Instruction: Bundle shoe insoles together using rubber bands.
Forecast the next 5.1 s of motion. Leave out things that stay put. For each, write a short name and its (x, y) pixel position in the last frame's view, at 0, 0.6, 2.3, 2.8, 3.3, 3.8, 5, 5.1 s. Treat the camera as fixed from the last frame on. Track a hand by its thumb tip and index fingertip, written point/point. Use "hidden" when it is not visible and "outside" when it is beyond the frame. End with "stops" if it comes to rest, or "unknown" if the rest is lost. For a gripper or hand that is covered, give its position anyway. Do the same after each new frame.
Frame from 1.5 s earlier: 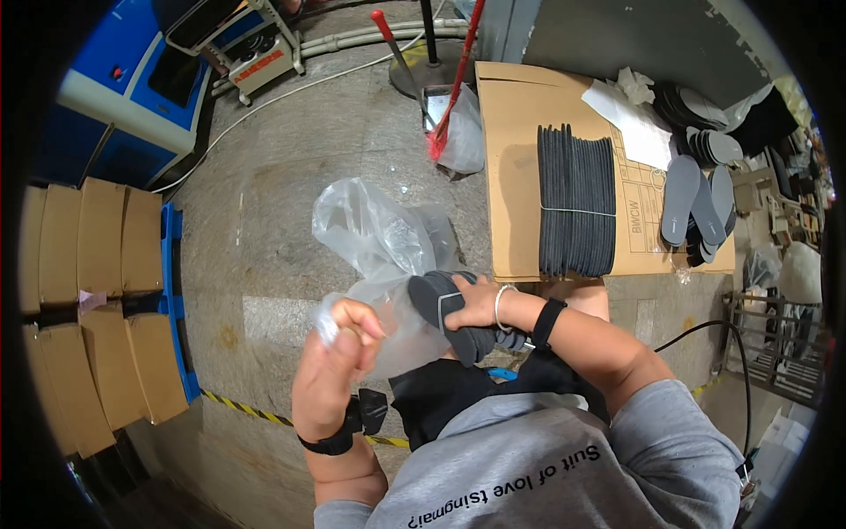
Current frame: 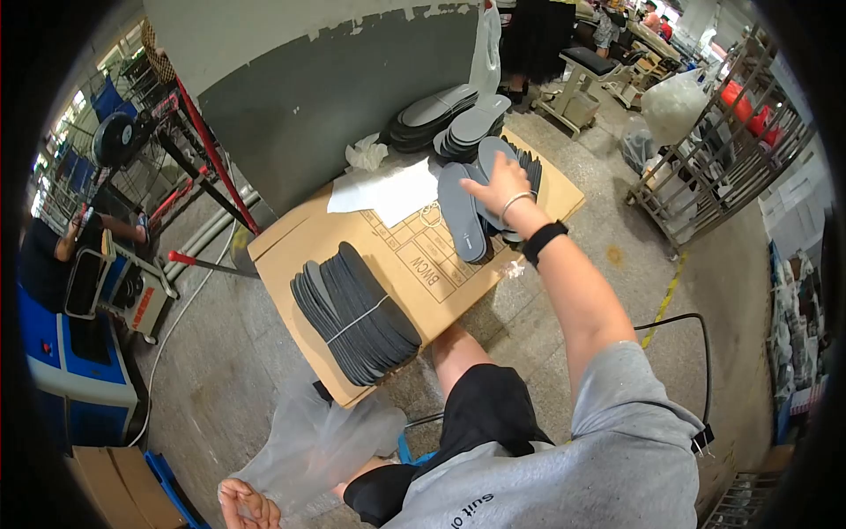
banded bundle of grey insoles: (518, 175) (514, 192) (514, 192) (514, 192) (514, 192) (514, 192) (511, 202) (505, 201)
small stack of loose grey insoles: (471, 208) (465, 212) (458, 228) (454, 216) (439, 219) (537, 153) (537, 200) (530, 201)
clear plastic bag: (315, 447) (325, 444) (325, 418) (319, 409) (318, 408) (326, 413) (327, 421) (327, 420)
left hand: (217, 490)/(239, 490) (233, 487)/(249, 486) (320, 461)/(309, 456) (323, 463)/(314, 456) (321, 458)/(312, 451) (316, 456)/(309, 450) (302, 457)/(304, 459) (302, 456)/(306, 460)
right hand: (462, 193)/(493, 164) (479, 208)/(504, 174) (475, 234)/(498, 216) (440, 257)/(476, 218) (462, 249)/(467, 222) (533, 180)/(554, 167) (511, 207)/(543, 172) (507, 208)/(541, 171)

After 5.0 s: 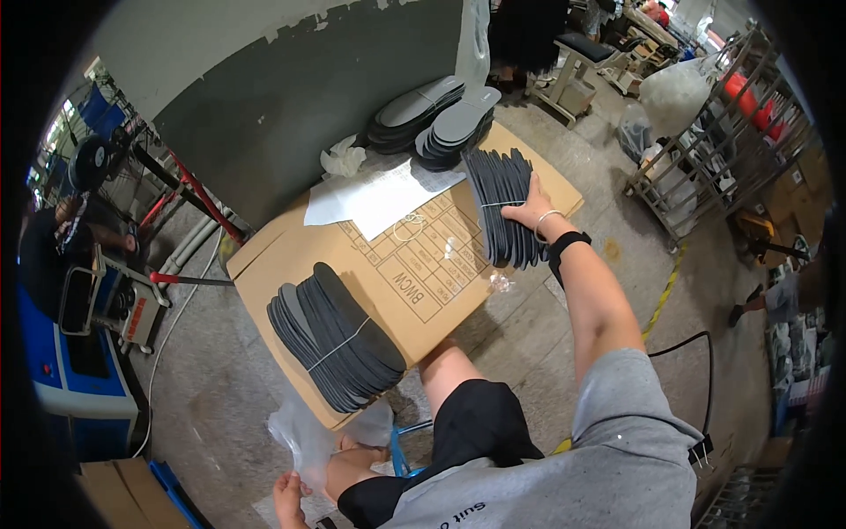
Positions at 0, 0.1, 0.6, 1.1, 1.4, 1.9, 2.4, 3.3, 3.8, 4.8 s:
banded bundle of grey insoles: (498, 208) (492, 208) (512, 199) (501, 188) (303, 402) (330, 464) hidden hidden hidden hidden
clear plastic bag: (317, 436) (317, 436) (318, 438) (281, 432) (280, 475) (224, 467) (184, 465) (182, 347) (231, 317) (248, 339)
left hand: (294, 473)/(297, 474) (295, 473)/(299, 475) (281, 472)/(287, 475) (248, 469)/(238, 454) (261, 488)/(250, 470) (254, 497)/(246, 468) outside/(171, 497) (137, 411)/(163, 390) (226, 329)/(228, 326) (267, 359)/(258, 358)
right hand: (498, 213)/(534, 172) (494, 214)/(531, 171) (537, 201)/(549, 184) (573, 250)/(547, 250) (340, 402)/(318, 400) (312, 455)/(324, 466) (311, 470)/(323, 469) (297, 466)/(295, 452) (293, 379)/(283, 366) (370, 342)/(381, 321)

